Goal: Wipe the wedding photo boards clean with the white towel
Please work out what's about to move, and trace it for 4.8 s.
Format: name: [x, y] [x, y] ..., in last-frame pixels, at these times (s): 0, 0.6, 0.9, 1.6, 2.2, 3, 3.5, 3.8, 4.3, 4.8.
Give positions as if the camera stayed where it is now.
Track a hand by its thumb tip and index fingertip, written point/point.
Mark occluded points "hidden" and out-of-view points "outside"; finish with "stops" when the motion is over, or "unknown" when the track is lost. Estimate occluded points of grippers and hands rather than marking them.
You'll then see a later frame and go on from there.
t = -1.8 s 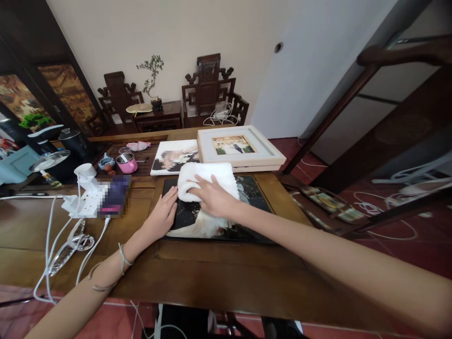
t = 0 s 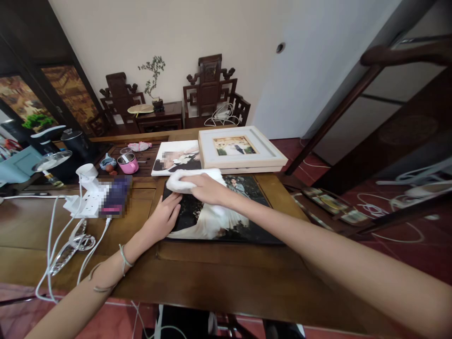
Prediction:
white towel: [196, 182] [252, 186] [273, 229] [249, 183] [260, 208] [260, 245] [237, 194] [250, 237] [228, 191] [224, 207]
right hand: [195, 190]/[176, 189] [252, 187]/[232, 182] [290, 259]/[261, 261] [267, 204]/[239, 202] [271, 238]/[253, 236] [279, 292]/[261, 292] [238, 220]/[222, 217] [254, 276]/[237, 277] [224, 215]/[210, 212] [220, 238]/[203, 231]

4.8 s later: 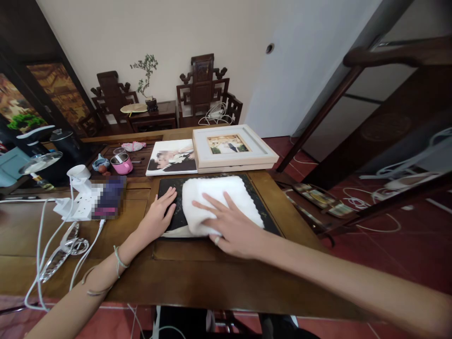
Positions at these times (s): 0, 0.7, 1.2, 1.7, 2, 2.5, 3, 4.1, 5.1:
white towel: [219, 204] [226, 231] [211, 184] [236, 213] [217, 192] [242, 207] [204, 230] [221, 184] [248, 180]
left hand: [175, 204]/[181, 193] [177, 206]/[185, 195] [178, 208]/[185, 194] [179, 206]/[185, 194] [177, 203]/[184, 191] [177, 204]/[184, 192] [171, 197]/[176, 181] [180, 207]/[184, 195] [181, 207]/[184, 193]
right hand: [216, 235]/[199, 230] [216, 269]/[201, 264] [203, 206]/[190, 200] [232, 247]/[216, 243] [208, 219]/[195, 211] [233, 237]/[217, 234] [212, 268]/[190, 267] [213, 179]/[206, 186] [261, 203]/[247, 205]

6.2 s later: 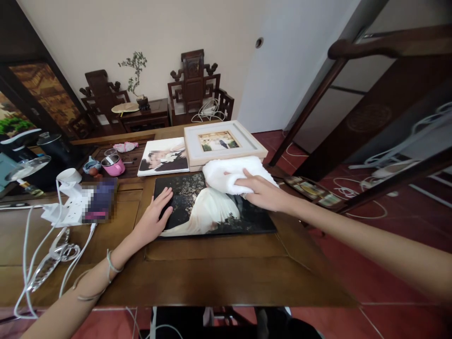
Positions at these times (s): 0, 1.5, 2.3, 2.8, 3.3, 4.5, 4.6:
white towel: [237, 176] [220, 191] [216, 215] [206, 191] [210, 209] [199, 199] [195, 212]
left hand: [172, 207]/[176, 193] [169, 208]/[177, 194] [169, 207]/[177, 193] [169, 207]/[177, 193] [168, 207]/[177, 194] [162, 198]/[168, 187] [160, 196]/[166, 185]
right hand: [249, 197]/[233, 199] [229, 215]/[206, 214] [222, 247]/[196, 242] [207, 214]/[186, 208] [211, 236]/[188, 230] [196, 226]/[178, 219] [195, 244]/[176, 241]

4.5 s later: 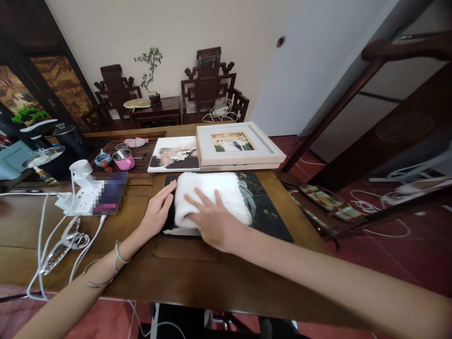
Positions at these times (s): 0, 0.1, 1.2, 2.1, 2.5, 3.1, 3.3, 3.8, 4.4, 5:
white towel: [210, 199] [205, 212] [216, 183] [253, 182] [254, 186] [258, 193] [253, 175] [272, 234] [243, 212] [219, 180]
left hand: [173, 195]/[179, 184] [171, 193]/[177, 182] [181, 206]/[189, 194] stops
right hand: [205, 226]/[187, 217] [204, 245]/[184, 239] [214, 184]/[199, 186] [272, 203]/[247, 203] [271, 213]/[246, 210] [278, 221]/[256, 220] [263, 195]/[243, 196] [290, 274]/[260, 271] [244, 246]/[219, 236] [219, 202]/[199, 195]

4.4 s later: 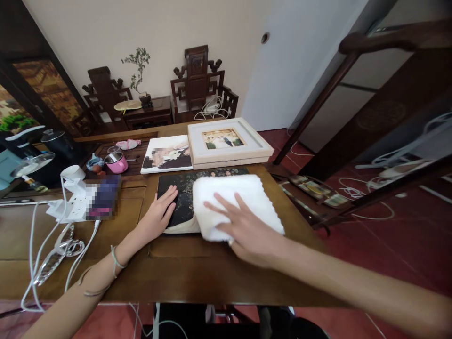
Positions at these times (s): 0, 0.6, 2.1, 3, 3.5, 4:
white towel: [235, 207] [211, 178] [223, 219] [221, 196] [177, 180] [239, 178]
right hand: [237, 240]/[213, 233] [212, 199]/[192, 194] [226, 253]/[199, 245] [226, 211]/[207, 211] [171, 186]/[160, 191] [238, 179]/[221, 175]

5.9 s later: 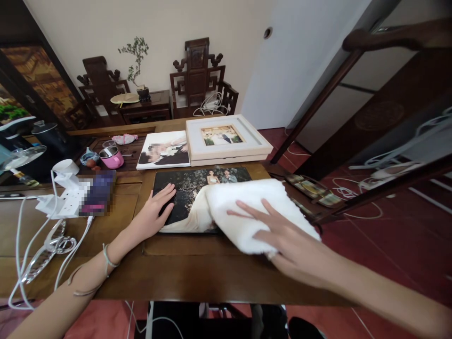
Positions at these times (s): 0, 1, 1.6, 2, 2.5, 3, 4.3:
white towel: [258, 215] [233, 180] [230, 217] [213, 179] [216, 211] [210, 194] [217, 194]
right hand: [277, 254]/[251, 251] [231, 204]/[218, 201] [230, 251]/[217, 250] [204, 203]/[193, 197] [212, 241]/[194, 235] [202, 223]/[187, 216] [207, 212]/[199, 212]

